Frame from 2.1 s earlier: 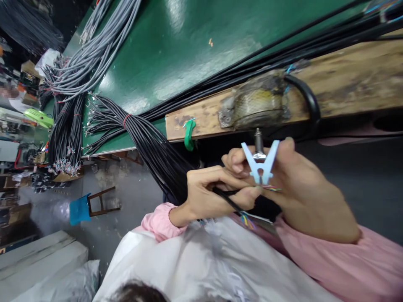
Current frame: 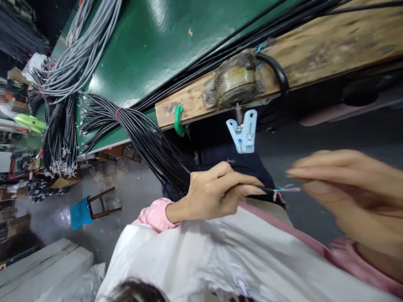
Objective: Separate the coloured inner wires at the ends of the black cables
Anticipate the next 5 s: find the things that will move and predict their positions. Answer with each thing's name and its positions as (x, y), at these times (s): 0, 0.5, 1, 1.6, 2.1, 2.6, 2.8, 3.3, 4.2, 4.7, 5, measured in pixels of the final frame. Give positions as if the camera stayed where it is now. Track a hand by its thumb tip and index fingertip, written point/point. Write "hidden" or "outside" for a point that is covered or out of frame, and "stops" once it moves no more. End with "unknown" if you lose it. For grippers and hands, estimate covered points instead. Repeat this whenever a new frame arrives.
black cable bundle with red tie: (148, 144) (146, 143) (146, 143) (146, 143) (145, 141) (145, 138) (144, 137) (127, 156) (145, 141) (145, 140) (146, 138)
left hand: (265, 189)/(261, 185) (240, 184)/(241, 184) (216, 190)/(246, 194) (249, 192)/(234, 184) (239, 168)/(225, 178) (238, 157)/(227, 166) (232, 174)/(224, 170) (123, 238)/(138, 234) (250, 184)/(229, 183) (258, 170)/(229, 168) (242, 155)/(235, 162)
right hand: (283, 177)/(273, 179) (246, 175)/(246, 186) (237, 171)/(234, 181) (245, 172)/(238, 182) (250, 121)/(222, 143) (249, 114)/(227, 138) (245, 151)/(241, 167) (218, 176)/(221, 185) (234, 169)/(235, 178) (242, 112)/(223, 131) (245, 111)/(227, 137)

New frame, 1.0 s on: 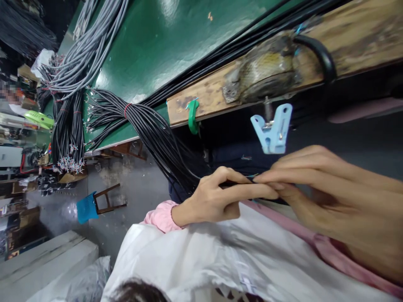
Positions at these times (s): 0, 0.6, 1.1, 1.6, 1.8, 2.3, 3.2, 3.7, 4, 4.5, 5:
black cable bundle with red tie: (156, 141) (156, 140) (156, 138) (156, 136) (155, 135) (141, 156) (156, 139) (155, 138) (157, 135) (155, 137) (157, 139)
left hand: (234, 193)/(271, 200) (277, 199)/(256, 187) (269, 171)/(247, 181) (269, 158)/(252, 168) (259, 177)/(247, 173) (137, 245)/(153, 241) (283, 190)/(251, 187) (292, 175)/(251, 170) (273, 157)/(261, 163) (277, 160)/(264, 163) (281, 205)/(269, 192)
right hand: (263, 173)/(260, 185) (274, 176)/(264, 186) (287, 116)/(244, 141) (289, 107)/(251, 136) (275, 151)/(267, 169) (238, 178)/(241, 188) (262, 172)/(260, 181) (280, 105)/(247, 129) (284, 104)/(252, 135) (294, 105)/(250, 138) (259, 146)/(251, 158)

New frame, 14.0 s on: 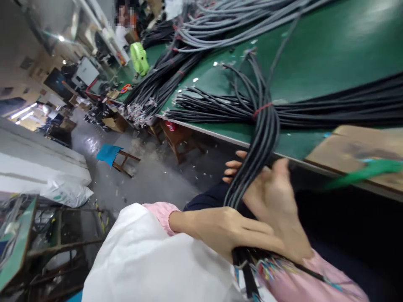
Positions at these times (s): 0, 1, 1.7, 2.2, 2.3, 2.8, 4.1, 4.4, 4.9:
black cable bundle with red tie: (261, 147) (276, 141) (290, 146) (278, 148) (279, 147) (286, 146) (313, 147) (289, 148) (291, 146)
left hand: (264, 264)/(283, 256) (355, 282)/(353, 269) (387, 290)/(348, 259) (348, 278)/(350, 266) (350, 277)/(356, 267) outside/(353, 275) outside outside/(379, 275) outside
right hand: (274, 155)/(232, 156) (307, 222)/(306, 224) outside outside outside outside unknown

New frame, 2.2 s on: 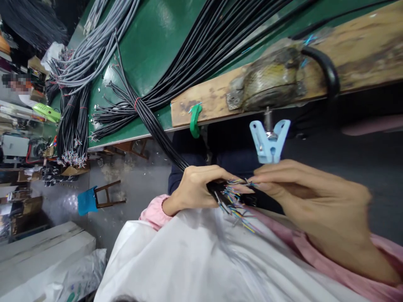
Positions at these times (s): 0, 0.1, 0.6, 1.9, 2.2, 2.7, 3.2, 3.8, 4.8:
left hand: (242, 196)/(240, 184) (242, 194)/(242, 182) (261, 198)/(243, 190) (283, 185)/(250, 181) (290, 194)/(249, 179) (275, 202)/(256, 183) (248, 195)/(244, 178) (229, 194)/(239, 184) (236, 205)/(249, 193)
right hand: (249, 176)/(249, 186) (250, 176)/(248, 184) (285, 161)/(278, 169) (283, 115)/(246, 142) (285, 115)/(249, 149) (304, 142)/(277, 167) (273, 177)/(277, 185) (246, 182)/(250, 192) (246, 189)/(248, 196)

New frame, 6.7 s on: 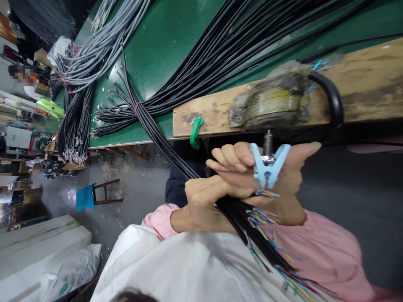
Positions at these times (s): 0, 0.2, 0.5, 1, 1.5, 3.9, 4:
left hand: (278, 220)/(244, 197) (278, 222)/(244, 198) (278, 203)/(250, 195) (276, 233)/(247, 202) (234, 215)/(247, 199) (245, 226)/(240, 197) (233, 216)/(222, 190)
right hand: (318, 141)/(252, 168) (313, 143)/(253, 170) (323, 140)/(252, 169) (280, 178)/(260, 193) (262, 202)/(269, 210) (229, 210)/(229, 216) (227, 204)/(226, 210)

